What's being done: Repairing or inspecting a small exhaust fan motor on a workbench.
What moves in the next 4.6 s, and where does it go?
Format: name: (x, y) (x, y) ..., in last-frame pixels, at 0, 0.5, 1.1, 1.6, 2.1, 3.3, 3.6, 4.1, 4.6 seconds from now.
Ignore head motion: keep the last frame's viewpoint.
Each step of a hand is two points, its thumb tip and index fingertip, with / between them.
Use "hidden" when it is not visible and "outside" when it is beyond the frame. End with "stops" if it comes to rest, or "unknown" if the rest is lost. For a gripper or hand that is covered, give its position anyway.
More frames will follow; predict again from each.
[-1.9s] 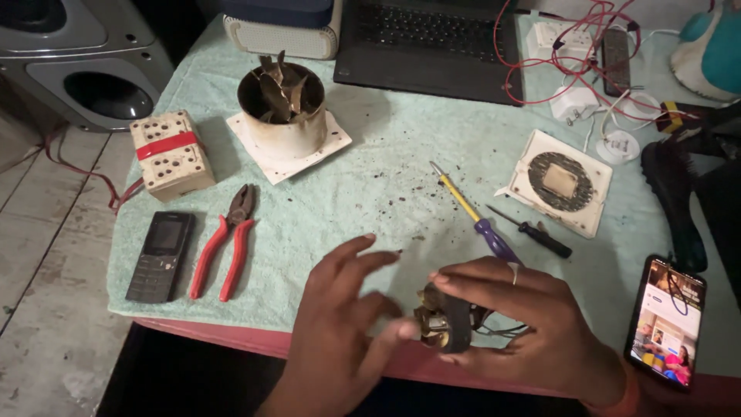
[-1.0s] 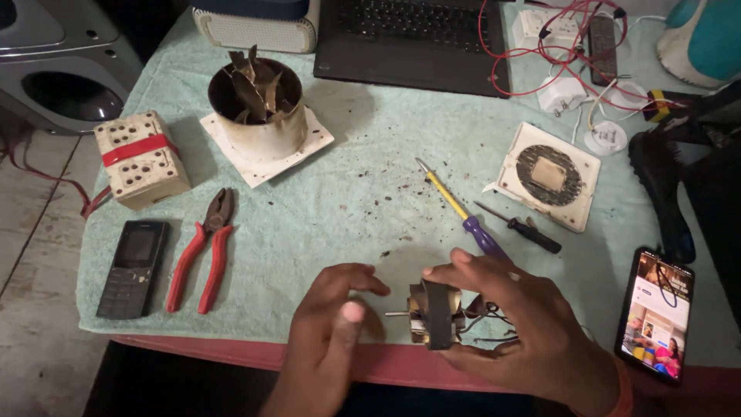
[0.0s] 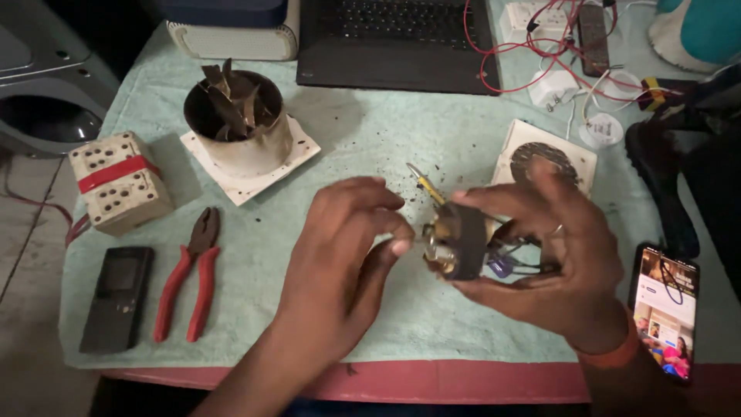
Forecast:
small fan motor with black wires: (460, 242) (463, 215) (450, 210) (446, 188) (438, 178) (438, 198) stops
left hand: (397, 246)/(399, 233) (416, 222)/(414, 204) (402, 211)/(401, 216) (409, 185)/(406, 190) (405, 179)/(403, 175) (430, 233)/(423, 174) (429, 233)/(421, 172) (426, 231)/(425, 173) (424, 228)/(424, 171)
right hand: (450, 284)/(523, 155) (449, 246)/(534, 119) (445, 243)/(521, 118) (431, 208)/(566, 150) (433, 203)/(525, 119) (469, 204)/(426, 175) (469, 200)/(429, 174) (468, 212)/(446, 171) (464, 207)/(441, 170)

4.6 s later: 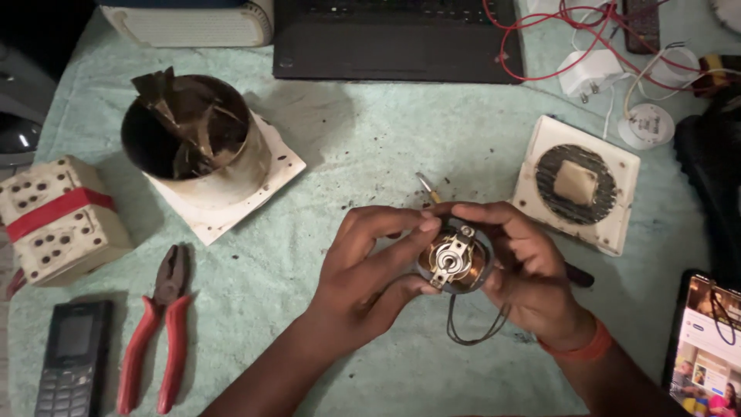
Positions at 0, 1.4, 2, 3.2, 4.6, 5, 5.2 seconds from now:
small fan motor with black wires: (454, 257) (446, 229) (439, 253) (430, 236) (435, 233) (457, 211) (460, 212)
left hand: (436, 293)/(437, 228) (310, 390)/(167, 241) (421, 292)/(424, 225) (408, 254)/(434, 213) (416, 267)/(417, 207) (385, 228)/(315, 158) (381, 226)/(323, 154)
right hand: (490, 273)/(457, 211) (463, 261)/(468, 193) (440, 285)/(515, 211) (437, 269)/(527, 197) (437, 260)/(438, 196) (451, 242)/(477, 179) (473, 237)/(480, 176)

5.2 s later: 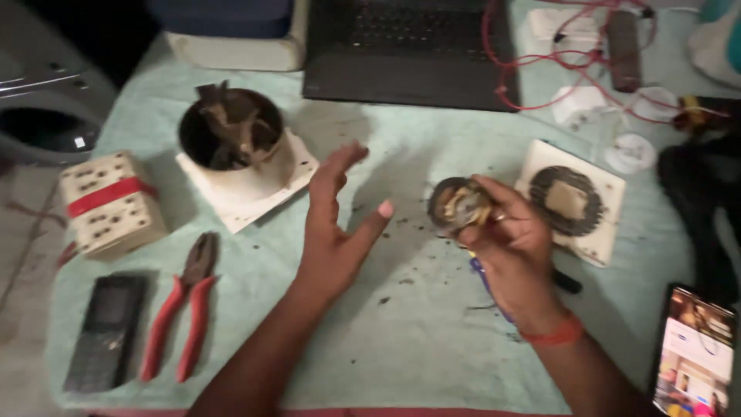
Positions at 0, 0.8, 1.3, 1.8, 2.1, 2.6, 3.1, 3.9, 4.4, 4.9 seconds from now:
small fan motor with black wires: (460, 207) (388, 196) (369, 184) (358, 177) (365, 183) (355, 181) (358, 187) (366, 194) (388, 194) (406, 207)
purple-handled screwdriver with yellow shaft: (475, 259) (475, 259) (521, 251) (569, 225) (589, 227) (434, 215) (465, 246) (485, 282) (454, 182) (447, 179)
left hand: (391, 213)/(347, 149) (380, 203)/(395, 180) (361, 195)/(368, 163) (331, 177)/(363, 168) (333, 176)/(373, 161) (322, 164)/(369, 163) (319, 168)/(369, 187) (327, 170)/(379, 182) (407, 222)/(366, 161) (409, 238)/(394, 180)
right hand: (470, 228)/(478, 178) (496, 228)/(512, 203) (534, 281)/(520, 258) (599, 250)/(647, 207) (636, 199)/(603, 179) (453, 237)/(442, 213) (472, 260)/(462, 247) (458, 272)/(451, 257) (449, 207)/(442, 190) (416, 215)/(427, 197)

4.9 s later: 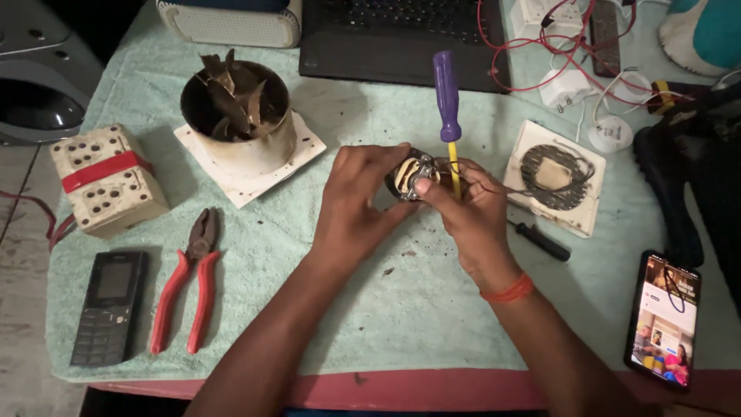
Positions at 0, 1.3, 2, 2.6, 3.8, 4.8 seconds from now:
small fan motor with black wires: (413, 176) (389, 171) (391, 171) (414, 202) (428, 224) (427, 225)
purple-handled screwdriver with yellow shaft: (453, 148) (571, 207) (501, 210) (479, 233) stops
left hand: (416, 206)/(406, 146) (410, 195)/(373, 149) (413, 201)/(375, 151) (424, 235)/(413, 179) (436, 268)/(424, 199) (432, 270)/(426, 199)
right hand: (421, 184)/(430, 167) (540, 217)/(519, 215) (516, 224)/(508, 222) (448, 163)/(443, 149) (503, 161)/(478, 170) (486, 173)/(465, 161)

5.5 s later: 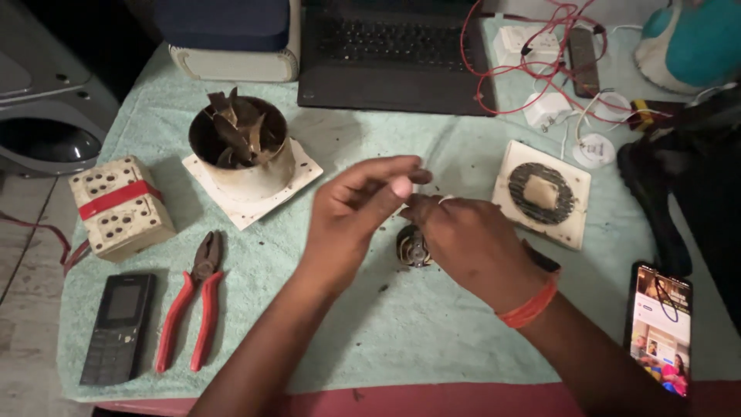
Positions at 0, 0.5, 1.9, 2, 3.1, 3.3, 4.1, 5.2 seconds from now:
small fan motor with black wires: (413, 247) (430, 250) (447, 252) (446, 252) (503, 110) (491, 76) (490, 70) (480, 78)
left hand: (407, 190)/(418, 163) (439, 213)/(437, 188) (436, 296)/(444, 294) (417, 283)/(422, 280) outside unknown
right hand: (427, 220)/(426, 216) (502, 194)/(477, 144) (591, 309)/(559, 293) (614, 296)/(581, 288) outside outside outside (462, 107)/(480, 56)

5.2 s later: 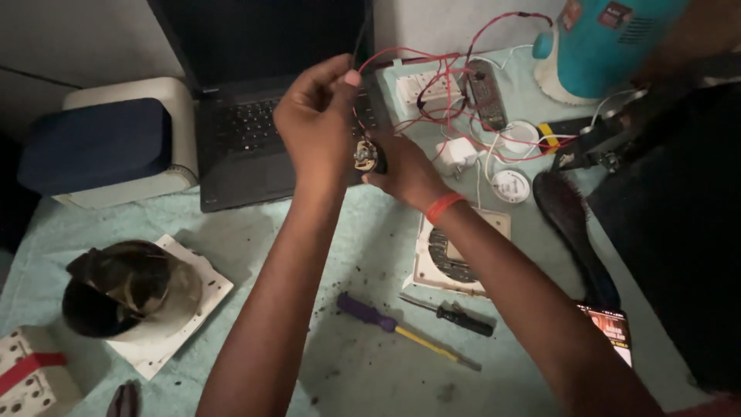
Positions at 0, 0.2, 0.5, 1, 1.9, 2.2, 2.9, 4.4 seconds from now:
small fan motor with black wires: (369, 155) (383, 151) (383, 151) (373, 143) (382, 136) (393, 133) (409, 135) (422, 147)
left hand: (355, 76)/(346, 63) (335, 67)/(328, 53) (323, 85)/(318, 75) (299, 99)/(294, 90) (387, 71)/(384, 65) (400, 47)/(397, 34) (415, 75)/(419, 66) (417, 78)/(426, 69)
right hand: (365, 181)/(366, 131) (373, 175)/(380, 131) (399, 157)/(393, 143) (382, 159)/(365, 120) (456, 90)/(458, 82) (470, 37)/(463, 30) (467, 31)/(454, 23) (459, 55)/(460, 53)

